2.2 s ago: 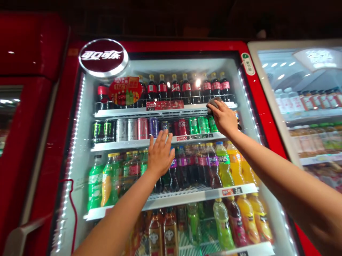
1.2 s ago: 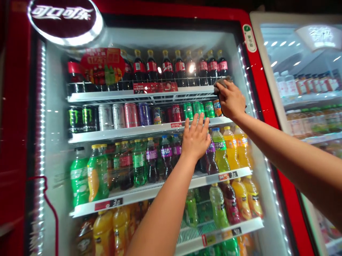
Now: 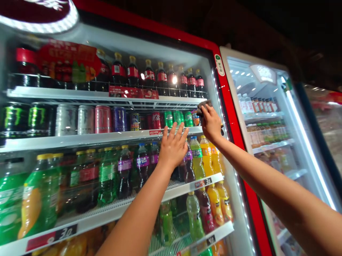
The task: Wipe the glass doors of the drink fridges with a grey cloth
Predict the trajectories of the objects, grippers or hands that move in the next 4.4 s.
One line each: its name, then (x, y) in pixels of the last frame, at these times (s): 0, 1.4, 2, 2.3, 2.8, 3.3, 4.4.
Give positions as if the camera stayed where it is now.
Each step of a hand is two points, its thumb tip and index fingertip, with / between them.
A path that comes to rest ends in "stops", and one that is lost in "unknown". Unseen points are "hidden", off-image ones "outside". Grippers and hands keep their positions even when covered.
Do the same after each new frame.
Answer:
dark grey cloth: (204, 108) (221, 104) (227, 110) (227, 106) (227, 108) (215, 108) (204, 122)
right hand: (204, 117)/(200, 105) (219, 114)/(218, 101) (226, 120)/(224, 107) (225, 116)/(224, 103) (225, 116)/(224, 105) (213, 118)/(212, 106) (205, 132)/(198, 123)

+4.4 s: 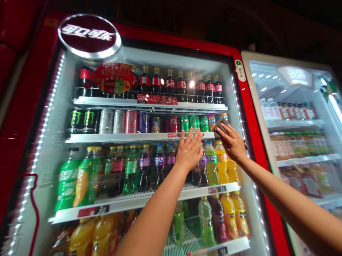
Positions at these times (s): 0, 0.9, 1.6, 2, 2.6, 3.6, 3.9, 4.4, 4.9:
dark grey cloth: (221, 127) (206, 124) (197, 127) (183, 126) (184, 129) (152, 128) (154, 128) (137, 126) (136, 137)
left hand: (202, 150)/(203, 134) (179, 156)/(183, 141) (170, 162)/(173, 146) (169, 162)/(173, 146) (163, 164)/(168, 148) (152, 148)/(150, 125) (170, 136)/(166, 117) (155, 136)/(155, 119) (149, 148)/(152, 131)
right hand: (221, 138)/(215, 128) (203, 132)/(199, 122) (197, 136)/(189, 126) (185, 138)/(176, 128) (185, 139)/(176, 130) (165, 122)/(166, 108) (178, 132)/(177, 120) (176, 147)/(172, 133) (177, 148)/(172, 133)

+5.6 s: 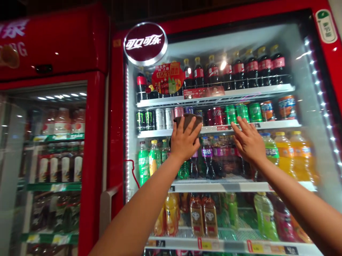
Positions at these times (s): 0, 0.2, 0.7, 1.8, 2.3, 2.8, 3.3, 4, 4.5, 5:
dark grey cloth: (187, 126) (172, 134) (161, 140) (133, 144) (122, 143) (126, 146) (137, 139) (155, 130) (171, 123) (184, 121)
left hand: (196, 140)/(202, 125) (185, 143)/(186, 128) (173, 150)/(175, 135) (143, 154)/(146, 140) (132, 153)/(135, 138) (135, 156)/(139, 142) (147, 150)/(150, 136) (170, 139)/(170, 124) (186, 131)/(186, 114) (197, 131)/(195, 115)

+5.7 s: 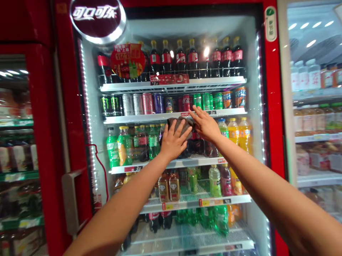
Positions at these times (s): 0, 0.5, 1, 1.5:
dark grey cloth: (179, 128) (190, 129) (198, 124) (203, 121)
left hand: (184, 141)/(191, 126) (193, 142)/(201, 127) (203, 136)/(211, 121) (208, 134)/(217, 120)
right hand: (196, 126)/(188, 112) (225, 139)/(224, 125) stops

